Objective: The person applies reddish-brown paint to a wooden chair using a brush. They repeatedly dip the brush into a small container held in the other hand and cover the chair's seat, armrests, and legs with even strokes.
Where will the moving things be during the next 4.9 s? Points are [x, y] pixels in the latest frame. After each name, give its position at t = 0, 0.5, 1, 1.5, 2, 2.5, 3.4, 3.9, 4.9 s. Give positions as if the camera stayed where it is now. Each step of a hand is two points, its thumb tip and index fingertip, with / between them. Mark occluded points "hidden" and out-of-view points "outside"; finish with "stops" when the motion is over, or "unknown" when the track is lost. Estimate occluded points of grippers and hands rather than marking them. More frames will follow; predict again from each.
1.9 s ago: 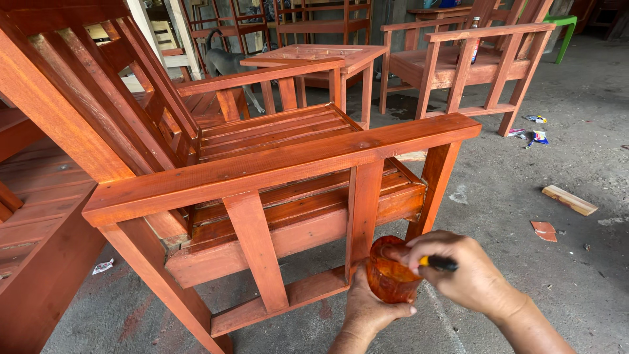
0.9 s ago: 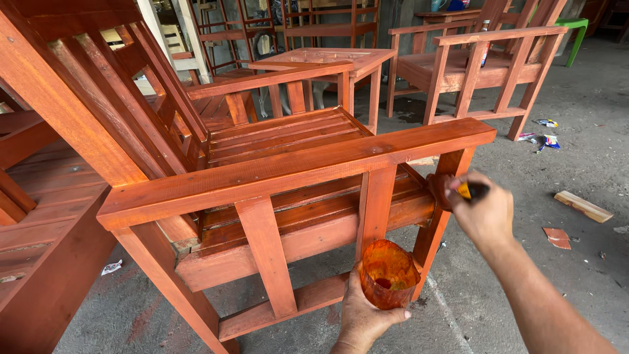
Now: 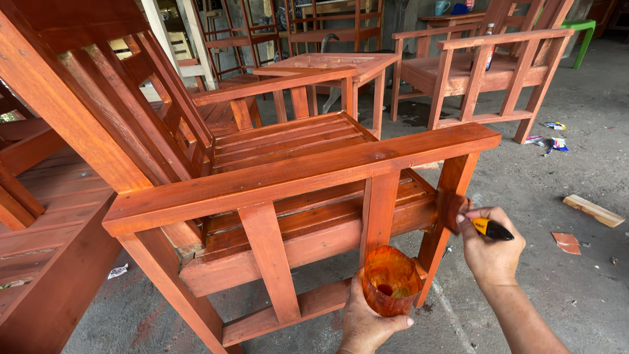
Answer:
orange-stained plastic paint cup: [390, 281] [389, 286] [385, 287] [387, 287] [390, 290] [381, 292] [359, 286] [357, 291] [332, 305]
paintbrush with yellow and black handle: [472, 222] [452, 270] [436, 264] [459, 259] [448, 242] [436, 264] [470, 253] [435, 275] [437, 301]
left hand: [413, 319]/[365, 269] [411, 325]/[366, 273] [408, 325]/[363, 274] [410, 324]/[364, 273] [414, 331]/[369, 277] [407, 330]/[364, 282] [389, 320]/[340, 276] [387, 321]/[339, 284] [361, 333]/[318, 299]
right hand: [461, 218]/[469, 220] [442, 267]/[450, 267] [426, 264]/[430, 260] [446, 254]/[455, 255] [439, 244]/[447, 242] [426, 263]/[434, 261] [464, 252]/[472, 252] [424, 270]/[430, 265] [426, 292]/[432, 291]

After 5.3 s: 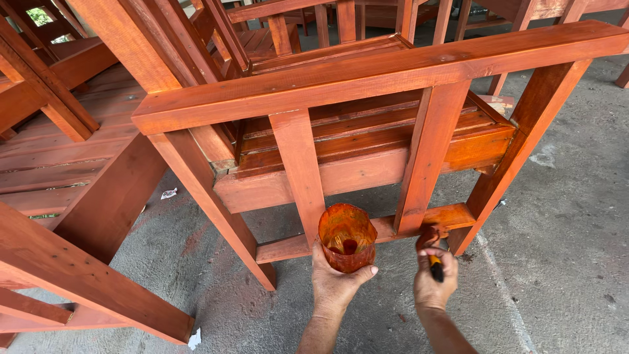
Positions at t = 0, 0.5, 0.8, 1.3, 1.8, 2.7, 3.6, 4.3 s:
orange-stained plastic paint cup: [347, 238] [340, 236] [347, 235] [369, 235] [391, 235] [402, 236] [408, 245] [412, 248]
paintbrush with yellow and black handle: [431, 253] [363, 285] [412, 266] [458, 214] [454, 218] [446, 268] [447, 257] [441, 268]
left hand: [379, 266]/[333, 235] [369, 268]/[327, 239] [376, 266]/[332, 232] [398, 268]/[351, 227] [416, 269]/[370, 223] [429, 272]/[383, 225] [432, 282]/[387, 232] [435, 285]/[391, 236]
right hand: [417, 244]/[425, 247] [347, 272]/[350, 262] [402, 262]/[403, 258] [445, 210]/[452, 208] [450, 228]/[448, 221] [458, 283]/[439, 279] [449, 276]/[444, 271] [452, 264]/[442, 251]

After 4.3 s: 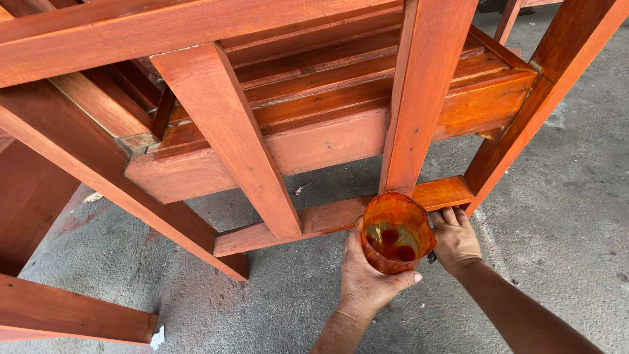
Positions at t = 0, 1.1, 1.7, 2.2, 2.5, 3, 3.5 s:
paintbrush with yellow and black handle: [433, 248] [439, 219] [437, 225] [455, 218] [442, 219] [429, 221] hidden
left hand: [423, 278]/[373, 219] [424, 283]/[374, 223] [423, 283]/[374, 225] [435, 285]/[385, 222] [423, 283]/[373, 223] [417, 284]/[366, 225] [423, 287]/[376, 224]
right hand: [445, 243]/[434, 229] [425, 243]/[421, 218] [419, 245]/[420, 221] [439, 249]/[436, 226] [424, 252]/[423, 231] [421, 247]/[418, 217] [414, 237]/[418, 213]

